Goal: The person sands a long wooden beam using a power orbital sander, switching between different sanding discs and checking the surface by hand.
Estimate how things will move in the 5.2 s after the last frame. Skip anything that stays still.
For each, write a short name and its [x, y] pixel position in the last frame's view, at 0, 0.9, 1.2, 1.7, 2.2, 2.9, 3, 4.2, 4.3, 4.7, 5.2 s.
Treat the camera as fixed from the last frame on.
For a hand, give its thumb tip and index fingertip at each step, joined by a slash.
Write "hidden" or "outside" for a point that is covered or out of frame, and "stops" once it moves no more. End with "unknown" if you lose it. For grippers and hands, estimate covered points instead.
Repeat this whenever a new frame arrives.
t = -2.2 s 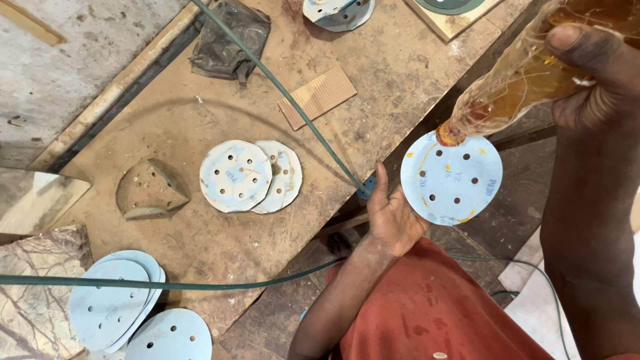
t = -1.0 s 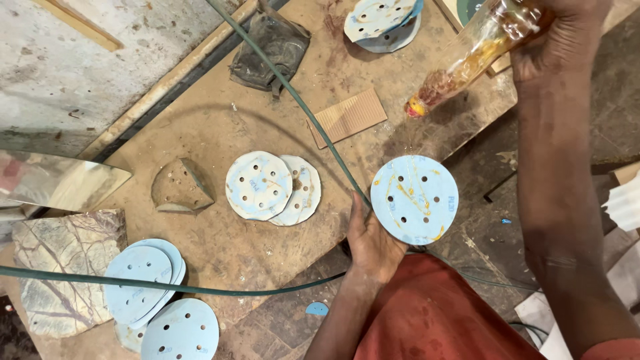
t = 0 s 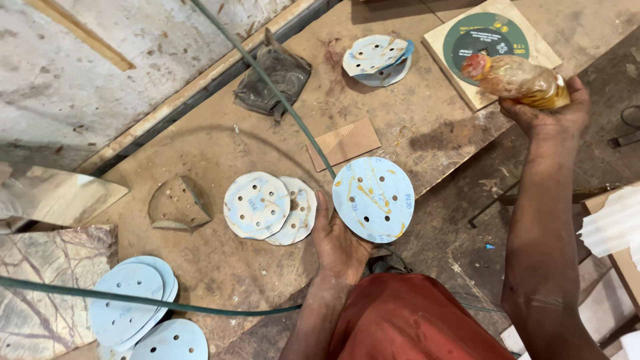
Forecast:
plastic bottle of amber glue: [518, 81] [458, 86] [471, 86] [492, 93] [484, 96] [478, 99] stops
blue six-hole sanding disc: [373, 199] [356, 193] [359, 189] [377, 180] [399, 171] [398, 176] [397, 178] [388, 215] [384, 219] [345, 252] [282, 312]
left hand: [314, 196]/[362, 188] [293, 195]/[343, 183] [295, 190]/[349, 175] [315, 176]/[360, 166] [338, 162]/[382, 159] [337, 170]/[378, 168] [336, 173]/[377, 168] [330, 213]/[369, 200] [326, 216]/[366, 205] [288, 246]/[329, 235] [214, 334]/[263, 307]
right hand: [573, 78]/[538, 70] [491, 103]/[455, 113] [480, 101]/[450, 109] [484, 105]/[451, 113] [475, 120]/[441, 126] [509, 136]/[468, 147] [515, 137]/[471, 147] [441, 235]/[442, 236] [452, 256]/[456, 259] [472, 284]/[489, 281] [416, 257]/[407, 231]

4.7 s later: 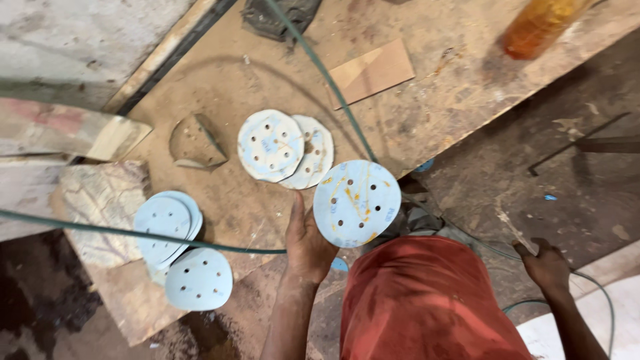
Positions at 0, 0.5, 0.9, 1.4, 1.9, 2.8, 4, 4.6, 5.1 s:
blue six-hole sanding disc: [356, 203] [293, 254] [282, 290] [253, 285] [172, 236] [199, 328] outside outside outside
left hand: [293, 195]/[341, 183] [227, 269]/[276, 247] [216, 304]/[265, 281] [187, 268]/[245, 257] [86, 242]/[154, 216] [130, 344]/[183, 299] outside outside outside
right hand: [511, 240]/[534, 238] [440, 212]/[434, 183] [449, 220]/[446, 201] [437, 262]/[440, 251] [448, 277]/[455, 265] [340, 300]/[334, 286] outside outside outside

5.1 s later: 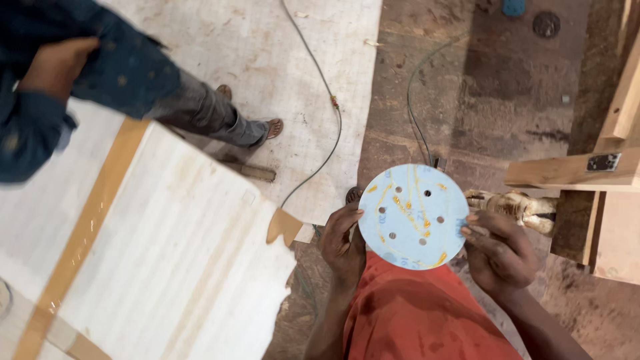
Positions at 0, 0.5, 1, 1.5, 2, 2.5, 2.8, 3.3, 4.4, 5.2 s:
blue six-hole sanding disc: [413, 216] [490, 110] outside outside outside outside outside outside outside outside
left hand: [361, 219]/[359, 211] [430, 103]/[445, 88] outside outside outside outside outside outside outside outside
right hand: [467, 232]/[469, 228] [532, 140]/[547, 127] [627, 12]/outside outside outside outside outside outside outside outside

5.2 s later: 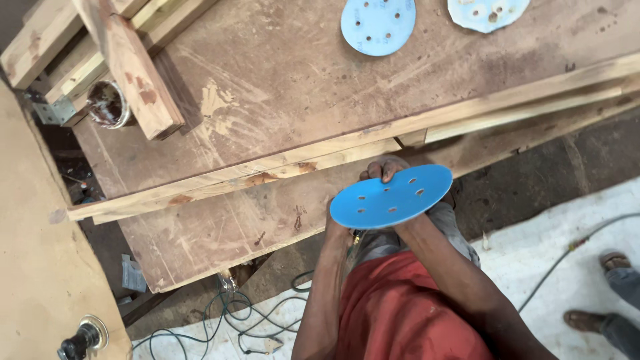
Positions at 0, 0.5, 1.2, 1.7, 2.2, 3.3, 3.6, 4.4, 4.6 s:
blue six-hole sanding disc: [391, 196] [422, 197] [615, 93] [601, 93] [579, 75] [500, 213] [498, 217] [469, 226] [464, 231]
orbital sander: [351, 189] [358, 186] [473, 207] [482, 218] [460, 196] [467, 209] [466, 208] [452, 216] [448, 218]
left hand: [351, 191]/[357, 190] [357, 187]/[362, 189] [470, 235]/[414, 153] [509, 279]/[486, 181] [477, 254]/[449, 173] [495, 246]/[471, 201] [492, 241]/[467, 209] [486, 255]/[430, 210] [480, 259]/[430, 214]
right hand: [399, 173]/[387, 181] [439, 181]/[422, 176] [576, 145]/[552, 147] [586, 157]/[564, 170] [612, 137]/[589, 147] [535, 268]/[551, 262] [530, 274]/[549, 268] [504, 277]/[513, 277] [499, 283]/[509, 280]

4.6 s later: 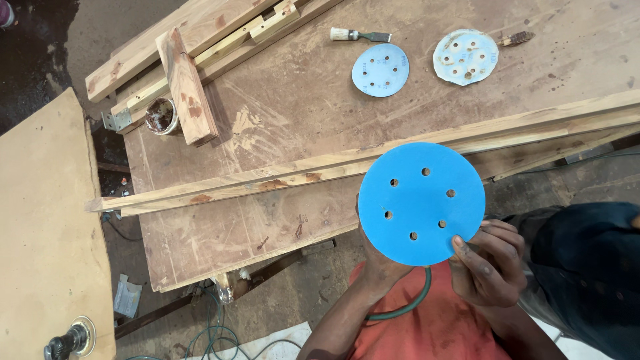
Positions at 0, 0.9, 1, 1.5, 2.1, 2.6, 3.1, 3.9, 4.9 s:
blue six-hole sanding disc: [421, 204] [413, 214] [411, 214] [402, 204] [403, 209] [393, 205] [397, 219] [475, 215] [580, 130]
orbital sander: [419, 214] [413, 223] [411, 224] [401, 213] [397, 215] [391, 211] [395, 225] [461, 230] [567, 144]
left hand: [440, 240]/[399, 197] [439, 256]/[408, 209] [438, 258]/[407, 211] [431, 236]/[394, 192] [415, 234]/[382, 192] [412, 232]/[382, 187] [412, 254]/[388, 209] [441, 259]/[432, 203] [358, 50]/[350, 27]
right hand: [448, 248]/[452, 240] [439, 254]/[441, 246] [438, 255]/[441, 245] [438, 299]/[457, 224] [404, 286]/[396, 187] [393, 306]/[400, 237] [392, 301]/[392, 243] [495, 233]/[464, 206] [574, 128]/[557, 119]

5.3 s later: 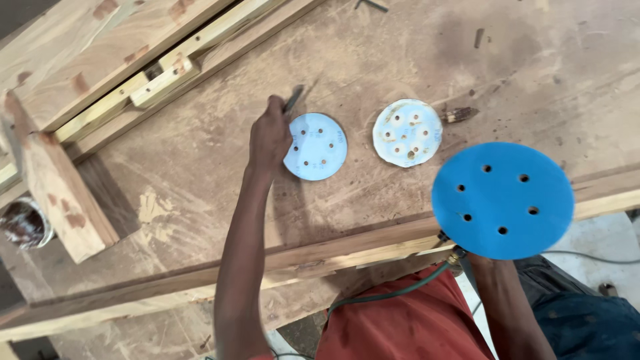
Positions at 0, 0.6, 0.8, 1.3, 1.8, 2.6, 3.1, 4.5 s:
blue six-hole sanding disc: [502, 200] [499, 217] [491, 218] [477, 230] [464, 229] [461, 216] [459, 218] [441, 234]
orbital sander: [493, 215] [492, 231] [486, 232] [475, 240] [464, 240] [461, 227] [460, 225] [473, 220]
chisel with white handle: [291, 102] [423, 235] [429, 251] [413, 251] [398, 245] [347, 192] [392, 194] [389, 208]
left hand: [293, 112]/[288, 105] [425, 239]/[411, 255] [432, 247]/[411, 268] [425, 250]/[395, 262] [411, 243]/[376, 261] [359, 192]/[335, 211] [404, 195]/[373, 225] [395, 215]/[390, 191]
right hand: [497, 189]/[481, 175] [491, 211]/[477, 196] [493, 216]/[481, 201] [485, 223]/[474, 207] [475, 222]/[466, 205] [466, 210]/[462, 196] [457, 203]/[459, 189] [468, 233]/[466, 180]

